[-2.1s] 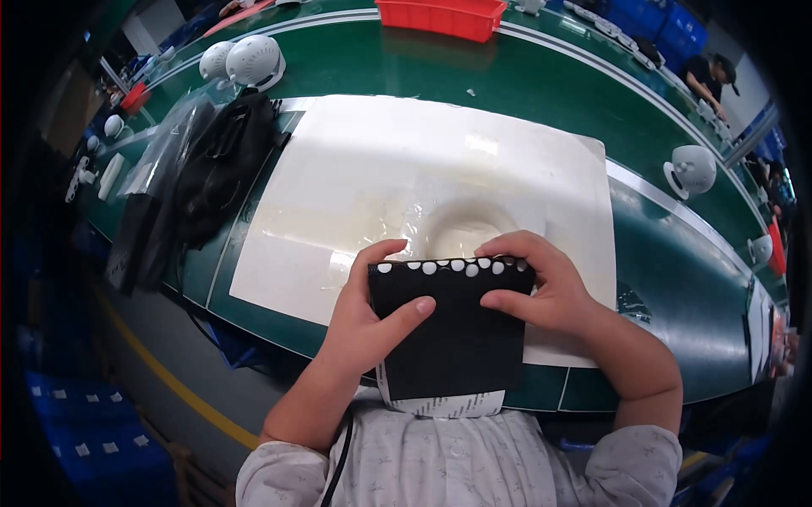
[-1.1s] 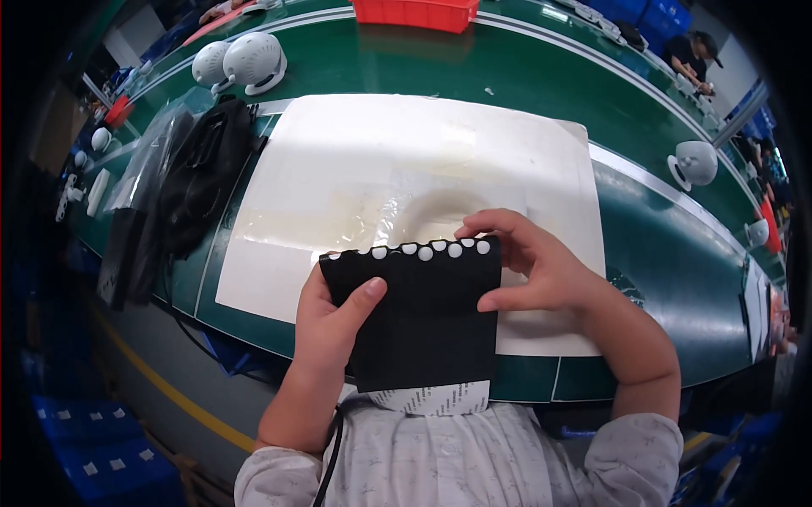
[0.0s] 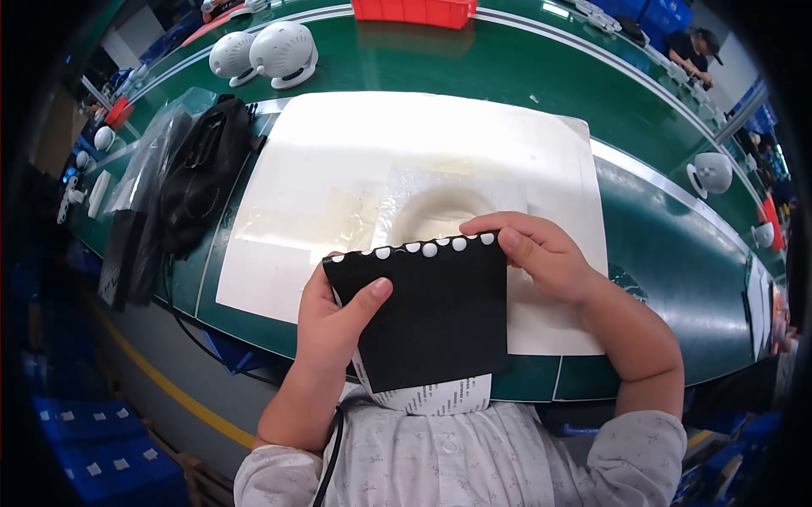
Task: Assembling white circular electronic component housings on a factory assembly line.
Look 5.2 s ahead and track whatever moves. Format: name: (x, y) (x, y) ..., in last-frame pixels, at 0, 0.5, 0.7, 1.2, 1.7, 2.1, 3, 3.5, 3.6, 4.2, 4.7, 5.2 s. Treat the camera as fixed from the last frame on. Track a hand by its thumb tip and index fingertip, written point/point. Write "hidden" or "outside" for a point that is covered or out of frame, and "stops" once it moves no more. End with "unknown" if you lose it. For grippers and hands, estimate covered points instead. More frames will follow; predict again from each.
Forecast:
black sheet of adhesive pads: (428, 312) (426, 324) (429, 328) (437, 329) (351, 323) (337, 310) (369, 381) (420, 375) (420, 373) (423, 367) (452, 359) (464, 361)
white round housing with base: (284, 53) (284, 53) (284, 53) (284, 53) (284, 53) (359, 37) (449, 240) (457, 244) (457, 244) (457, 244) (457, 244) (467, 251)
small black foot pad: hidden hidden hidden hidden hidden hidden hidden hidden hidden hidden (636, 157) (560, 79)
left hand: (384, 278)/(371, 259) (394, 289)/(378, 277) (406, 301)/(394, 292) (414, 315)/(406, 304) (316, 318)/(297, 307) (308, 303)/(300, 297) (334, 383)/(317, 364) (401, 355)/(388, 352) (404, 354)/(396, 344) (416, 362)/(417, 343) (425, 353)/(419, 342) (414, 359)/(427, 344)
right hand: (500, 233)/(462, 233) (491, 296)/(470, 248) (475, 309)/(466, 256) (483, 294)/(482, 276) (475, 238)/(456, 183) (340, 95)/(353, 74) (514, 172)/(508, 172) (481, 357)/(484, 350) (474, 354)/(473, 361) (464, 370)/(462, 404) (530, 267)/(622, 160) (534, 194)/(558, 82)

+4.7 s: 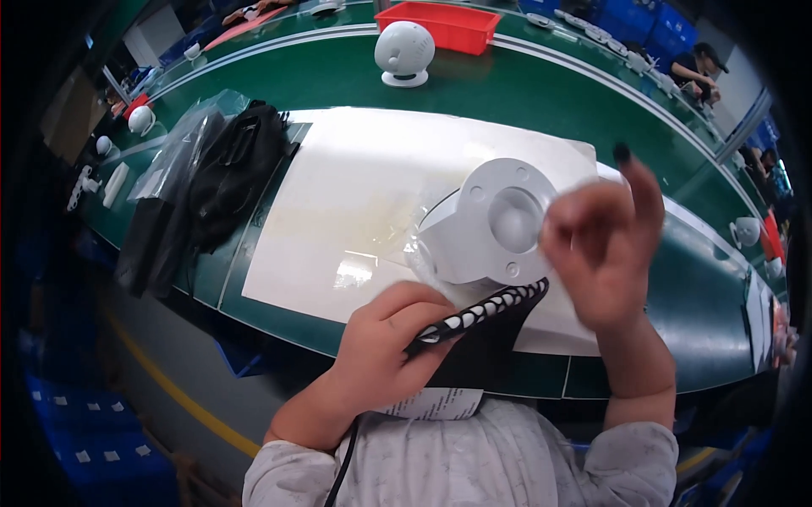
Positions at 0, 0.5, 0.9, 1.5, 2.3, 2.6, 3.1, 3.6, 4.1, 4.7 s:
white round housing with base: (488, 226) (497, 239) (485, 237) (481, 236) (499, 236) (496, 236) (497, 236) (499, 237) (499, 233) (510, 235)
small black foot pad: hidden (540, 163) (504, 185) (486, 200) (494, 211) stops
small black foot pad: (620, 153) (570, 105) (522, 185) (530, 232) (534, 279) (524, 284) stops
left hand: (454, 335)/(451, 321) (440, 346)/(455, 328) (443, 346)/(457, 326) (449, 347)/(460, 327) (462, 332)/(467, 314) (463, 332)/(466, 313) (464, 331)/(468, 313) (465, 329)/(463, 315) (458, 333)/(454, 322) (463, 330)/(452, 321)
right hand: (549, 247)/(613, 158) (549, 195)/(568, 109) (547, 238)/(526, 179) (530, 257)/(497, 219) (542, 289)/(541, 283) (542, 296)/(540, 285) (552, 320)/(557, 266) (551, 317)/(599, 261) (499, 325)/(502, 280) (573, 262)/(580, 181)

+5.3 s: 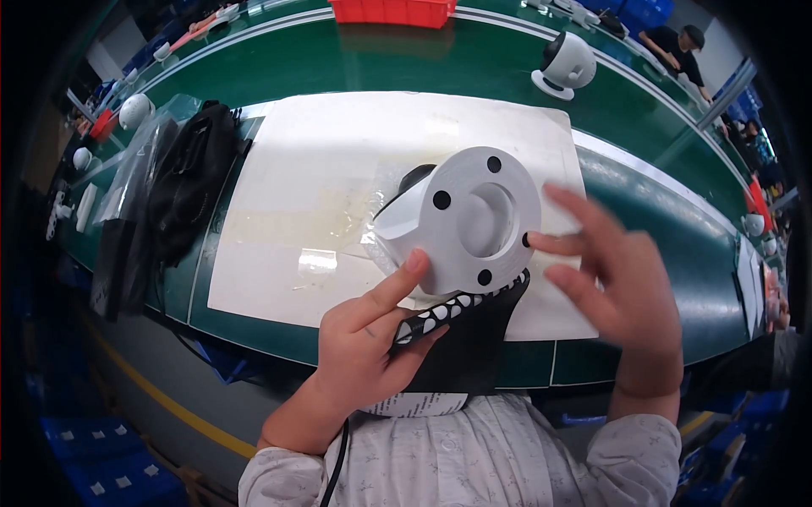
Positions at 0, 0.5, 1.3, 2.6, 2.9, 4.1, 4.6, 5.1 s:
black sheet of adhesive pads: (462, 333) (399, 324) (385, 328) (400, 324) (399, 321) (307, 284) (275, 282) (265, 281)
white round housing with base: (459, 222) (482, 100) (564, 70) stops
white round housing with base: (565, 65) (565, 65) (608, 95) (445, 191) (445, 191) (445, 191) (445, 191) (268, 184)
small black foot pad: (494, 165) (483, 58) hidden hidden hidden hidden hidden hidden
small black foot pad: (441, 200) (444, 92) hidden hidden hidden hidden hidden hidden
small black foot pad: (485, 278) (494, 141) hidden hidden hidden hidden hidden hidden
small black foot pad: hidden hidden hidden hidden hidden (326, 210) (291, 205) (280, 94)
small black foot pad: hidden hidden hidden hidden hidden hidden (286, 218) (275, 102)
left hand: (428, 329)/(414, 317) (362, 334)/(343, 302) (345, 325)/(332, 298) (374, 319)/(354, 307) (358, 330)/(340, 305) (305, 294)/(291, 289) (272, 289)/(259, 278) (255, 274)/(242, 264)
right hand: (557, 252)/(555, 174) (516, 103)/(510, 99) (586, 108)/(593, 103) (460, 314)/(452, 276) (475, 290)/(464, 226) (355, 262)/(307, 189) (303, 265)/(287, 250) (282, 179)/(286, 165)

